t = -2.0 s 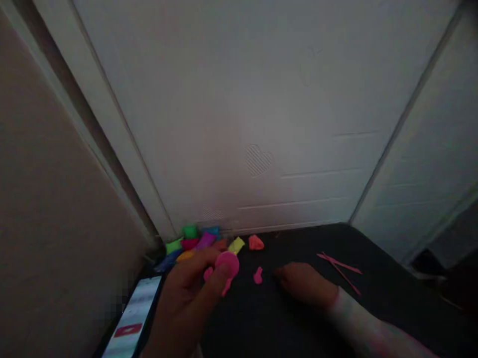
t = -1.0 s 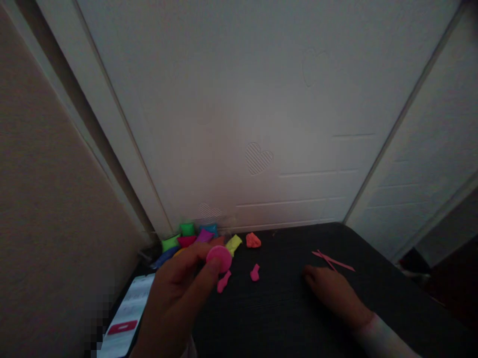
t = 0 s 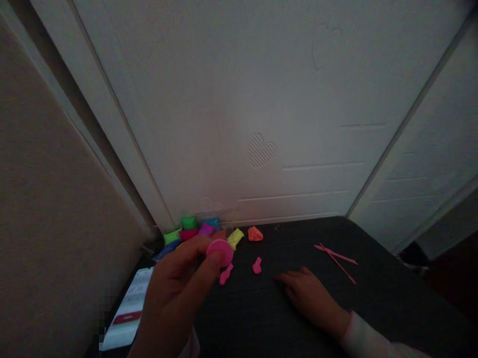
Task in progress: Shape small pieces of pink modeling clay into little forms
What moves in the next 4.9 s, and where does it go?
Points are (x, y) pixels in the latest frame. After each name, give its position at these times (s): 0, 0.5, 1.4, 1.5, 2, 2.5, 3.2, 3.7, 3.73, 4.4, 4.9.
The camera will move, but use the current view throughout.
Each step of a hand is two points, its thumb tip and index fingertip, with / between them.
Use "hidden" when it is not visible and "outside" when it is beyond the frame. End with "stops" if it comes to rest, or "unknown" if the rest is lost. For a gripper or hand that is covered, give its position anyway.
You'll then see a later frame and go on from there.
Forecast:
round pink clay disc: (220, 253) (221, 254) (268, 282) (261, 279) (256, 278) stops
left hand: (219, 248)/(214, 278) (221, 247)/(218, 276) (274, 283)/(274, 295) (265, 279)/(266, 291) (259, 279)/(259, 284) (258, 278)/(258, 283) (257, 278)/(259, 283) (261, 283)/(262, 289) (261, 284)/(263, 290) (260, 283)/(262, 295) (259, 279)/(261, 289)
right hand: (288, 285)/(273, 282) (285, 285)/(271, 282) (280, 274)/(272, 271) (267, 277)/(260, 272) (256, 278)/(254, 279) (255, 281)/(256, 286) (257, 280)/(255, 279) (256, 278)/(254, 278) (256, 279)/(255, 279) stops

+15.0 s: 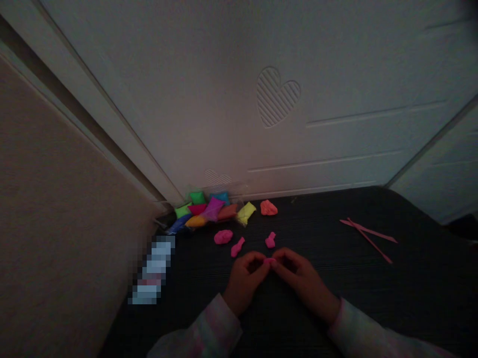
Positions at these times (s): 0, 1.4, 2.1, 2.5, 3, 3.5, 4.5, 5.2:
left hand: (272, 265)/(270, 267) (272, 262)/(272, 263) (272, 264)/(275, 264) (272, 264)/(273, 259) (273, 267)/(274, 271) (275, 270)/(277, 278) (272, 262)/(273, 268) (276, 269)/(277, 277)

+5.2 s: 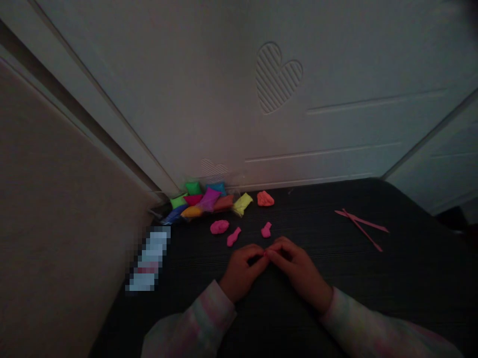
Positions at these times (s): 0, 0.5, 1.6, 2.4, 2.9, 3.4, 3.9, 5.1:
round pink clay disc: (267, 254) (267, 254) (264, 250) hidden hidden hidden (265, 267) (265, 267)
left hand: (270, 257)/(271, 264) (273, 261)/(272, 263) (264, 249)/(265, 252) (290, 238)/(294, 221) (292, 235)/(287, 217) (289, 239)/(297, 227) (271, 228)/(278, 217) (301, 243)/(302, 223)
right hand: (267, 251)/(266, 259) (266, 250)/(266, 257) (266, 247)/(267, 254) (295, 229)/(292, 227) (301, 227)/(299, 224) (302, 226)/(298, 225) (303, 226)/(299, 225) (308, 226)/(303, 226)

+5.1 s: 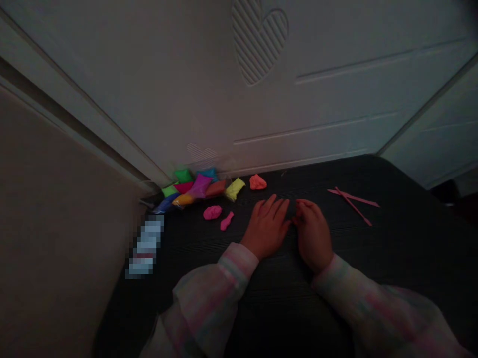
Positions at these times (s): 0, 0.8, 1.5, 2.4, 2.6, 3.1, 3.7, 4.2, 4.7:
thin pink sculpting stick: (353, 206) (353, 206) (353, 206) (356, 204) (333, 209) (257, 245) stops
left hand: (292, 224)/(292, 204) (277, 216)/(287, 205) (276, 217)/(286, 209) (248, 235)/(258, 226) (232, 244)/(240, 236) (241, 252)/(248, 249) (243, 248)/(246, 248) stops
right hand: (298, 206)/(293, 207) (299, 207)/(293, 207) (299, 203)/(297, 202) (350, 202)/(352, 206) (323, 212)/(323, 213) (258, 249)/(259, 249) (270, 249)/(268, 248) (272, 247)/(270, 248) (272, 245)/(270, 244)

